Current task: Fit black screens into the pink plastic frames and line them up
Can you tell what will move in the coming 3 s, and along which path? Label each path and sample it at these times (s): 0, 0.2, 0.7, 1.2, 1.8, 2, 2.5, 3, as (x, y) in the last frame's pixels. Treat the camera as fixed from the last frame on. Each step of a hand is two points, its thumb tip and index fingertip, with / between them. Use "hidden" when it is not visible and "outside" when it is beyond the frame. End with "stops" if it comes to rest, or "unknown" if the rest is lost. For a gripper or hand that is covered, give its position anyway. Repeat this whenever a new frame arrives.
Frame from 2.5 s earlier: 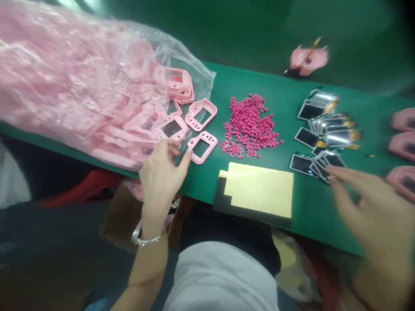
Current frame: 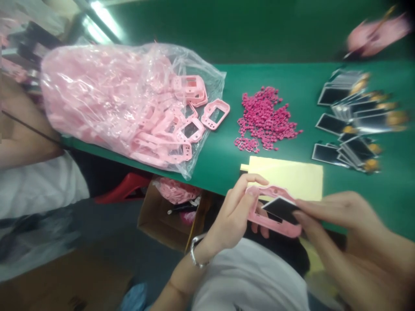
pink plastic frame: (275, 212) (277, 212) (284, 215) (273, 202) (266, 198) (263, 193) (255, 186) (245, 157)
black screen: (281, 209) (276, 210) (284, 216) (277, 206) (268, 198) (264, 194) (258, 187) (249, 159)
left hand: (258, 184)/(267, 188) (261, 184)/(275, 189) (273, 187)/(287, 196) (284, 186)/(274, 184) (259, 181)/(255, 183) (252, 181)/(252, 181) (253, 173)/(246, 173) (239, 150)/(235, 152)
right hand: (296, 217)/(292, 214) (291, 214)/(287, 211) (297, 222)/(293, 220) (285, 204)/(280, 196) (270, 189)/(258, 182) (271, 182)/(259, 179) (266, 177)/(253, 175) (265, 193)/(260, 179)

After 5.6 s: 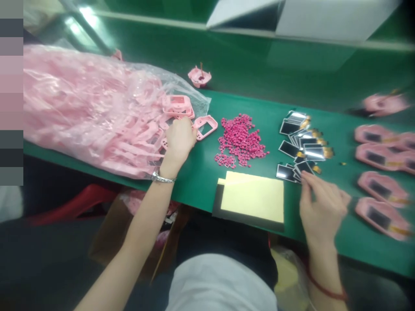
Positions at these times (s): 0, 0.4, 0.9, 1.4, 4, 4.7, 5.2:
pink plastic frame: (205, 128) (172, 152) (220, 203) (233, 206) (227, 216) (240, 213) (236, 209)
black screen: (305, 169) (313, 181) hidden hidden (233, 216) (241, 213) (237, 209)
left hand: (194, 130)/(193, 128) (198, 147)/(197, 149) (242, 198)/(238, 194) (228, 192)/(237, 191) (223, 194)/(220, 196) (237, 199)/(230, 200) (233, 196)/(226, 196)
right hand: (302, 182)/(298, 174) (316, 188)/(322, 179) unknown

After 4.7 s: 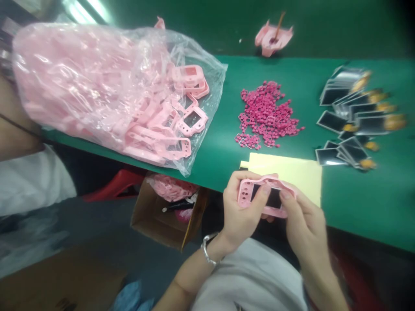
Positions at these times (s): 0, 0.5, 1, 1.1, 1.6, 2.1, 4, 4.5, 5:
pink plastic frame: (267, 197) (262, 193) (234, 164) (251, 160) (260, 159) (266, 174) (412, 190) stops
pink plastic frame: (192, 120) (192, 120) (192, 120) (192, 120) (192, 120) (192, 120) (205, 135) (236, 164) (261, 191)
black screen: (269, 197) (263, 193) (235, 165) (252, 160) (260, 160) (266, 174) outside stops
black screen: hidden hidden hidden hidden hidden (341, 145) (355, 148) (343, 167) (325, 196)
left hand: (269, 183)/(260, 184) (263, 180)/(255, 180) (222, 156)/(226, 155) (236, 150)/(239, 148) (245, 146)/(250, 143) (253, 156)/(262, 155) (210, 141)/(207, 128) (252, 160)/(262, 157) (262, 181)/(260, 169)
right hand: (280, 188)/(266, 181) (264, 183)/(258, 184) (258, 184)/(258, 173) (256, 190)/(255, 177) (249, 183)/(246, 181) (275, 174)/(272, 176) (350, 160)/(358, 145) unknown

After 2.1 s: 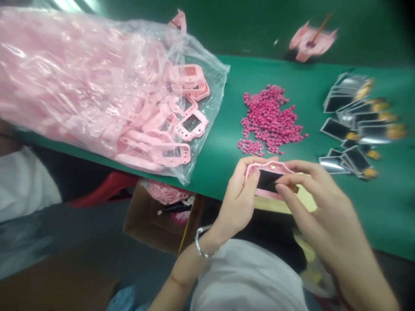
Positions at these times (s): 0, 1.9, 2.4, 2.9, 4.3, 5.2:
pink plastic frame: (269, 181) (414, 202) stops
pink plastic frame: (191, 124) (209, 144) (243, 177) (268, 203) (292, 224) (299, 219)
black screen: (270, 181) outside stops
black screen: (356, 160) (358, 156) (350, 178) (337, 211) (289, 221) (298, 218)
left hand: (260, 167)/(268, 165) (213, 150)/(209, 135) (259, 170)/(269, 168) (268, 191)/(264, 177) (292, 193)/(296, 194) (292, 204)/(289, 197)
right hand: (283, 185)/(280, 188) (354, 168)/(362, 153) unknown

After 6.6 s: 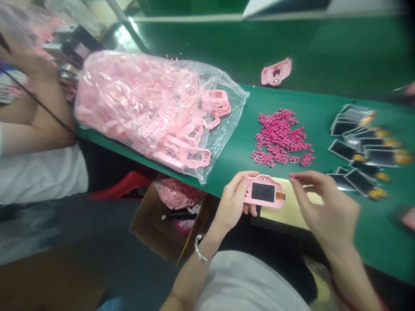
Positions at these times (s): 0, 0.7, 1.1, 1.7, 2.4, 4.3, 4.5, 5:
pink plastic frame: (263, 191) (279, 201) (282, 198) (285, 193) (290, 198) outside stops
pink plastic frame: hidden hidden hidden hidden hidden (225, 145) (225, 154) (270, 222)
black screen: (263, 192) (279, 199) (280, 196) (282, 193) (286, 198) outside stops
black screen: (360, 181) (360, 181) (360, 181) (360, 181) (360, 181) (360, 181) (360, 181) (374, 187)
magenta button piece: (293, 176) (257, 194) (259, 190) (261, 185) (267, 190) hidden hidden hidden
left hand: (249, 176)/(259, 176) (272, 193)/(273, 185) unknown
right hand: (292, 181)/(292, 178) (275, 219)/(268, 212) (271, 209)/(267, 196) (298, 202)/(298, 204) (294, 200)/(293, 203) unknown

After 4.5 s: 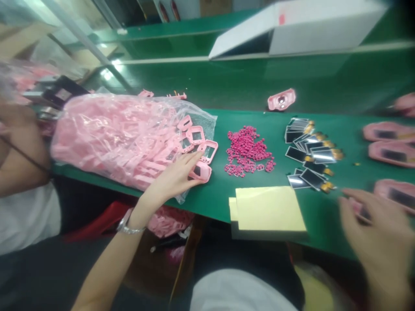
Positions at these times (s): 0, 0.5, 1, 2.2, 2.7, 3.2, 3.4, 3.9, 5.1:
pink plastic frame: (200, 172) (246, 230) (256, 221) (242, 210) (262, 231) (260, 234) (263, 225) (255, 225) (254, 230)
black screen: (313, 179) (321, 183) (281, 197) (298, 196) (263, 232) (263, 239) (266, 228) (257, 225) (258, 230)
left hand: (204, 179)/(203, 153) (239, 220)/(249, 216) (246, 208)/(256, 201) (256, 205)/(252, 199) (252, 211)/(262, 209) (262, 212)/(261, 213) (263, 209)/(256, 211) (250, 212)/(248, 213) (243, 217)/(244, 217)
right hand: (335, 199)/(332, 187) (333, 193)/(328, 183) (289, 202)/(282, 199) (306, 200)/(300, 197) (277, 237)/(269, 234) (274, 230)/(269, 229) (273, 223)/(274, 206) (264, 215)/(255, 212) (251, 216)/(253, 216)

